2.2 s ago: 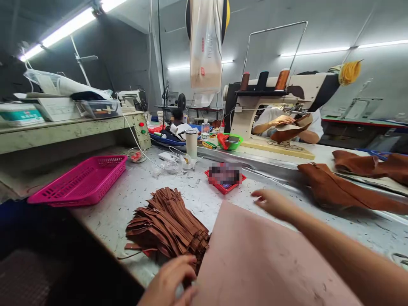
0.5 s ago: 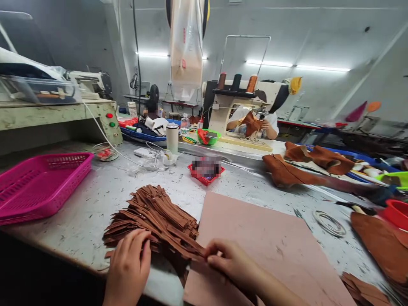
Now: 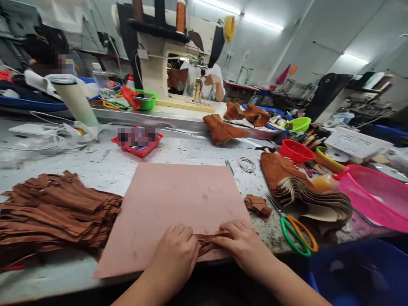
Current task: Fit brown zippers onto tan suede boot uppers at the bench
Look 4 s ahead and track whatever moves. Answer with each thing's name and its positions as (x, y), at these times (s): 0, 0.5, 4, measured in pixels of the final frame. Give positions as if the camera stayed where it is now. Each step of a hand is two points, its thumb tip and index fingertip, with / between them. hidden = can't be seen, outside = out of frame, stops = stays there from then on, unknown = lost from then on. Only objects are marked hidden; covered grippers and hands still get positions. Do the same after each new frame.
brown zipper: (208, 242) (218, 239) (222, 256)
left hand: (194, 242)/(195, 251) (189, 236)/(187, 243) outside
right hand: (223, 242)/(212, 241) (224, 257)/(215, 238) outside

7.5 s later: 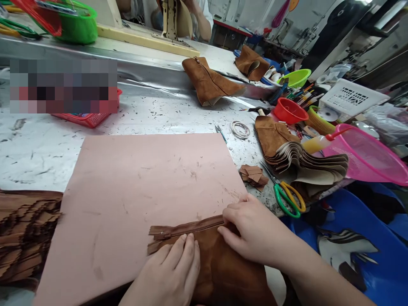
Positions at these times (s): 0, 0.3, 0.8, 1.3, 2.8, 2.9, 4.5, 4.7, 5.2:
brown zipper: (199, 226) (195, 225) (195, 225) (201, 220) (191, 228) (187, 228) (194, 243) (179, 237) (163, 239)
tan suede boot upper: (223, 270) (223, 268) (229, 266) (233, 259) (237, 254) (238, 252) (244, 242) (232, 234) (223, 233)
green and orange scissors: (284, 194) (284, 194) (284, 194) (284, 194) (280, 185) (288, 203) (300, 258) (303, 222) (279, 206)
left hand: (205, 296)/(199, 248) (201, 290)/(206, 249) (228, 285)/(223, 240) (227, 283)/(220, 237) (233, 221)/(240, 210) (232, 223)/(241, 210) (254, 206)/(240, 213) (240, 203)/(231, 209) (222, 206)/(223, 206)
right hand: (219, 226)/(228, 234) (221, 224)/(226, 233) (230, 224)/(238, 224) (242, 218)/(240, 200) (298, 204)/(291, 180) (293, 216)/(291, 190) (300, 264)/(260, 245) (300, 203)/(260, 205) (277, 207)/(274, 187)

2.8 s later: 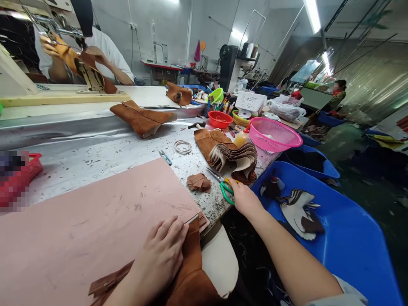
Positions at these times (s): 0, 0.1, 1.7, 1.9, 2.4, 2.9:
brown zipper: (124, 274) (122, 276) (105, 288) (93, 290) (80, 303) (93, 299)
tan suede boot upper: (190, 274) (191, 271) (184, 259) (176, 256) (171, 260) (174, 266)
green and orange scissors: (225, 186) (234, 199) (222, 249) (225, 216) (223, 206) (233, 188)
left hand: (182, 242)/(188, 227) (182, 244)/(188, 227) (185, 221)/(181, 232) (177, 223)/(175, 232) (167, 233)/(169, 232) (172, 225)/(176, 231)
right hand: (239, 197)/(230, 179) (239, 208)/(232, 188) (217, 255)/(205, 253) (216, 202)/(204, 214) (224, 208)/(219, 191) (201, 201)/(196, 202)

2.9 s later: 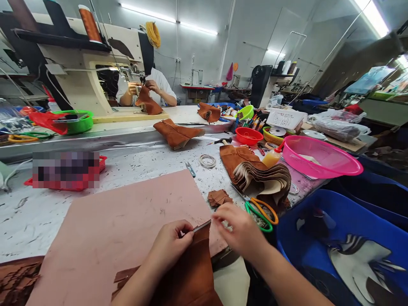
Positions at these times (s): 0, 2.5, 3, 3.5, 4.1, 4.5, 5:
brown zipper: (127, 276) hidden hidden (163, 258) outside outside outside
tan suede boot upper: (190, 274) (171, 275) (119, 236) (156, 249) (145, 259) (143, 253) (141, 264)
left hand: (192, 233)/(195, 241) (79, 269)/(86, 260) outside (129, 293)/(130, 283) (110, 236)/(114, 243) outside outside
right hand: (222, 217)/(216, 216) (175, 180)/(177, 189) (158, 240)/(159, 237) (168, 284)/(163, 276) outside (114, 295)/(125, 293) outside/(113, 298)

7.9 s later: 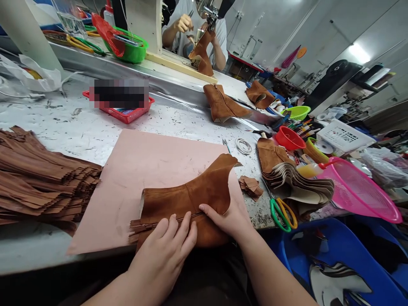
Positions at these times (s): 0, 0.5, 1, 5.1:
brown zipper: (188, 217) (167, 222) (168, 220) hidden
tan suede boot upper: (190, 204) (185, 204) (179, 206) (203, 100)
left hand: (189, 251)/(194, 224) (199, 238)/(202, 220) (213, 241)/(215, 217) outside
right hand: (203, 203)/(208, 182) (216, 199)/(214, 186) (217, 199)/(213, 186) (152, 118)/(147, 119)

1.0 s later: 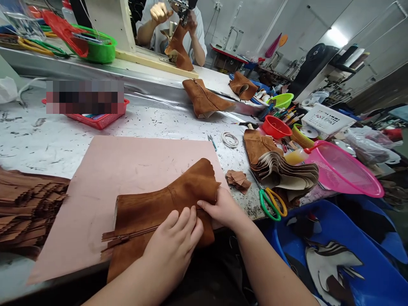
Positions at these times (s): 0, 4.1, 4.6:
tan suede boot upper: (167, 211) (171, 99) (171, 99)
left hand: (197, 246)/(199, 220) outside outside
right hand: (200, 200)/(195, 188) (119, 123)/(113, 125) outside

